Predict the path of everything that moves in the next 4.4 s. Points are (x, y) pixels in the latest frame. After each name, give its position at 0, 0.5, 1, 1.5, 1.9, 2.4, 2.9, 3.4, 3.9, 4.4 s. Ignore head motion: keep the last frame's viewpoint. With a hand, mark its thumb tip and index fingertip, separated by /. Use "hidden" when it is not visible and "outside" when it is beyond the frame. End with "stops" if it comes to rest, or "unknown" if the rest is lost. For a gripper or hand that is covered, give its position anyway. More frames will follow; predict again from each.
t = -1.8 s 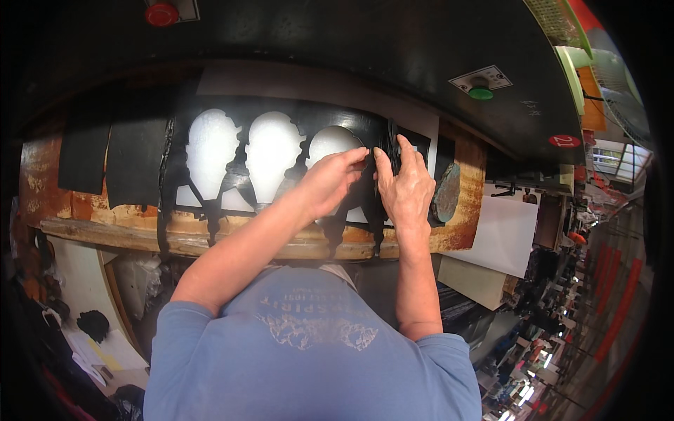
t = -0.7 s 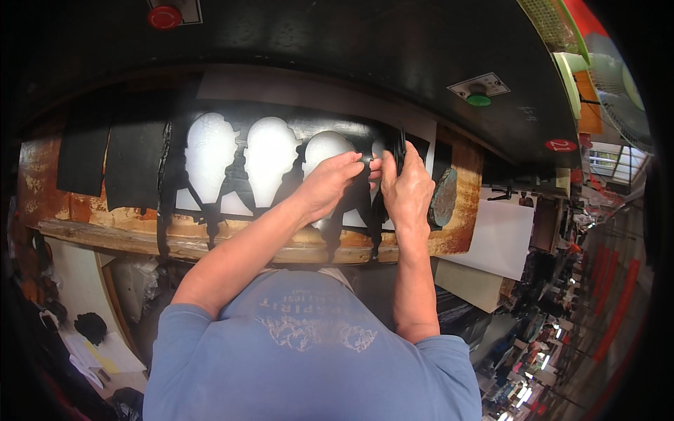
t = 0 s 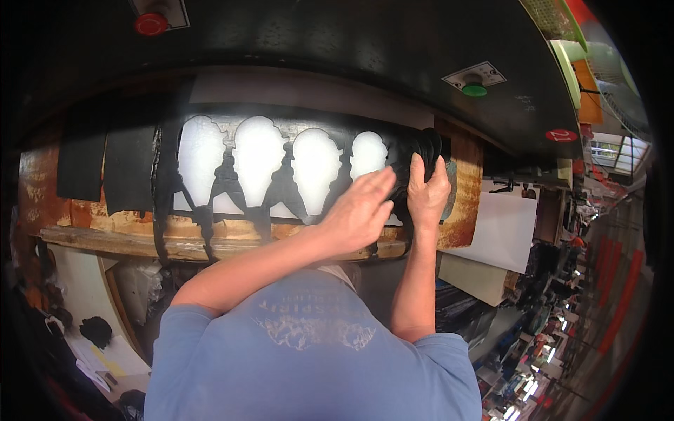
stack of black cut rubber sole pieces: (409, 168) (411, 171) (417, 178) (340, 175) (329, 183) (327, 179) (317, 179) (321, 187) (285, 210) (161, 251)
left hand: (382, 207)/(388, 176) (383, 208)/(394, 183) (372, 162)/(372, 145) (332, 188)/(319, 118) (317, 201)/(319, 159) (307, 196)/(308, 148) (311, 194)/(314, 159) (303, 202)/(309, 177) (259, 185)/(274, 169) (189, 224)/(186, 200)
right hand: (418, 156)/(423, 155) (415, 162)/(419, 158) (425, 173)/(429, 157) (345, 193)/(343, 158) (336, 200)/(351, 152) (329, 200)/(374, 142) (314, 202)/(333, 158) (317, 198)/(332, 165) (330, 197)/(320, 186) (311, 166)/(312, 126)

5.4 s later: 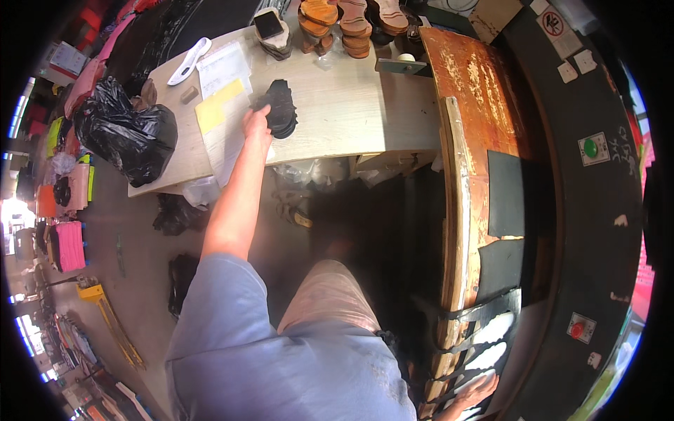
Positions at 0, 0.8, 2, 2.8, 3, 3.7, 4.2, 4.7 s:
stack of black cut rubber sole pieces: (279, 108) (343, 146) hidden hidden hidden hidden hidden hidden
black rubber sheet with cut-out holes: (513, 389) (513, 389) (426, 325) (302, 387) (249, 402) (241, 316) stops
left hand: (266, 103)/(262, 102) (447, 217)/(462, 198) (485, 301)/(487, 296) outside outside (242, 385)/(239, 381) (248, 402)/(248, 400) outside
right hand: (485, 377)/(496, 374) (474, 375)/(489, 374) (393, 386)/(386, 390) outside/(236, 418) outside (236, 285)/(237, 284) (228, 353)/(229, 348) (259, 369)/(260, 363)

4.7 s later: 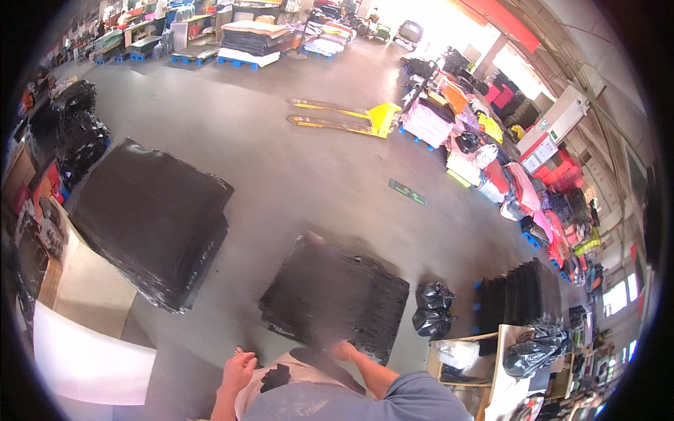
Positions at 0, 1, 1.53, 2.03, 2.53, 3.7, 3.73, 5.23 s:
large glossy black rubber sheet: (150, 219) (150, 219) (150, 219) (152, 223) (152, 223) (113, 237) (110, 238) (193, 367)
left hand: (254, 360)/(252, 355) (161, 264)/(152, 254) (175, 265)/(166, 257) (175, 262)/(169, 254) (176, 265)/(168, 256) (80, 165)/(83, 171) (75, 164)/(78, 169) outside
right hand: (328, 352)/(328, 351) (194, 216)/(200, 204) (207, 199)/(214, 185) (209, 197)/(219, 188) (207, 189)/(219, 186) (151, 188)/(152, 201) (148, 193)/(150, 206) (129, 292)/(132, 280)

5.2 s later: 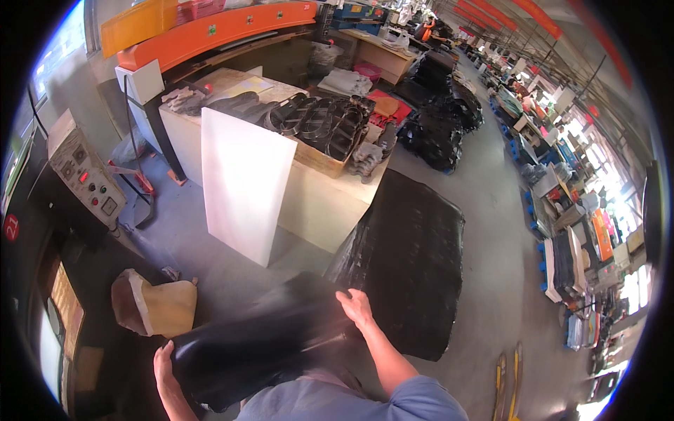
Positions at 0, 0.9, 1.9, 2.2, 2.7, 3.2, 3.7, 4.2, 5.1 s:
large glossy black rubber sheet: (263, 342) (81, 322) (71, 333) (75, 350) (73, 369) (65, 374) (69, 369) (76, 350) (81, 348)
right hand: (336, 294)/(347, 291) (124, 197)/(126, 182) (94, 344)/(103, 341) (103, 375)/(108, 365) (96, 394)/(99, 383) (81, 385)/(82, 380) (93, 371)/(97, 366) (34, 282)/(39, 268) (48, 320)/(45, 305)

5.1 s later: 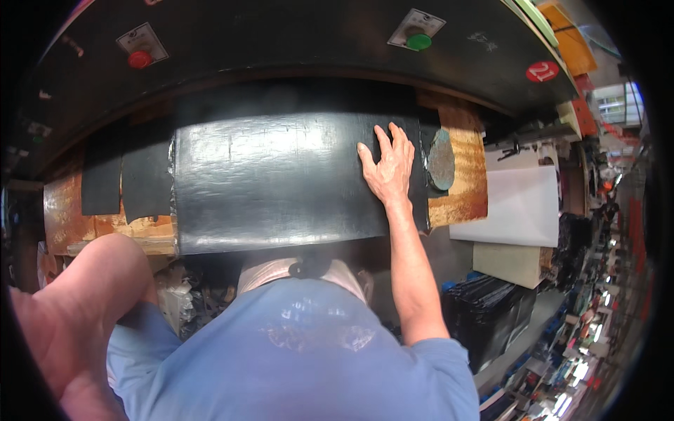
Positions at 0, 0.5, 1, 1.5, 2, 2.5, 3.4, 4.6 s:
large glossy black rubber sheet: (298, 174) (301, 157) (305, 148) (317, 140) (315, 119) (306, 120) (305, 111) (317, 116)
gray-green sole-shaped cutting die: (441, 160) (441, 160) (441, 160) (441, 160) (439, 136) (431, 116) (404, 116) (256, 103)
left hand: (175, 208)/(124, 2) (157, 98)/(164, 10) (181, 34)/outside (301, 155)/(302, 118) (300, 105)/(300, 79) (231, 133)/(221, 103) (270, 114)/(251, 92) (221, 148)/(208, 113)
right hand: (364, 149)/(380, 129) (362, 146)/(379, 128) (366, 129)/(382, 113) (432, 139)/(454, 127) (426, 157)/(446, 127) (418, 148)/(436, 114) (400, 146)/(408, 109) (242, 133)/(257, 90)

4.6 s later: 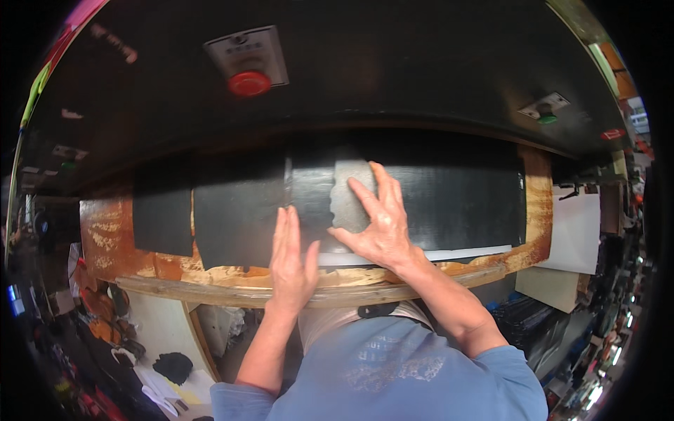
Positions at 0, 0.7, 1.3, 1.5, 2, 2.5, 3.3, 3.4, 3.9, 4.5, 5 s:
gray-green sole-shaped cutting die: (352, 198) (324, 199) hidden hidden hidden (316, 240) (371, 272) (369, 270) (360, 280) hidden hidden
worn wooden sliding press table: (332, 282) (332, 282) (359, 263) (362, 254) (364, 255) (331, 343) (331, 343) (331, 343) (346, 341) (373, 312) (369, 303)
left hand: (311, 244)/(294, 211) (302, 242)/(293, 209) (334, 262)/(331, 269) (331, 250)/(326, 255) (328, 248)/(323, 254) (325, 291)/(328, 285) (290, 295)/(291, 277) (289, 296)/(292, 279) (319, 327)/(324, 323) (326, 306)/(320, 308) (327, 297)/(319, 302)
right hand: (336, 230)/(352, 182) (310, 227)/(323, 178) (530, 173)/(521, 181) (466, 221)/(465, 226) (440, 238)/(443, 240) (405, 267)/(410, 257) (360, 298)/(370, 266) (359, 298)/(369, 268) (350, 300)/(360, 263) (482, 286)/(479, 293) (443, 276)/(446, 283)

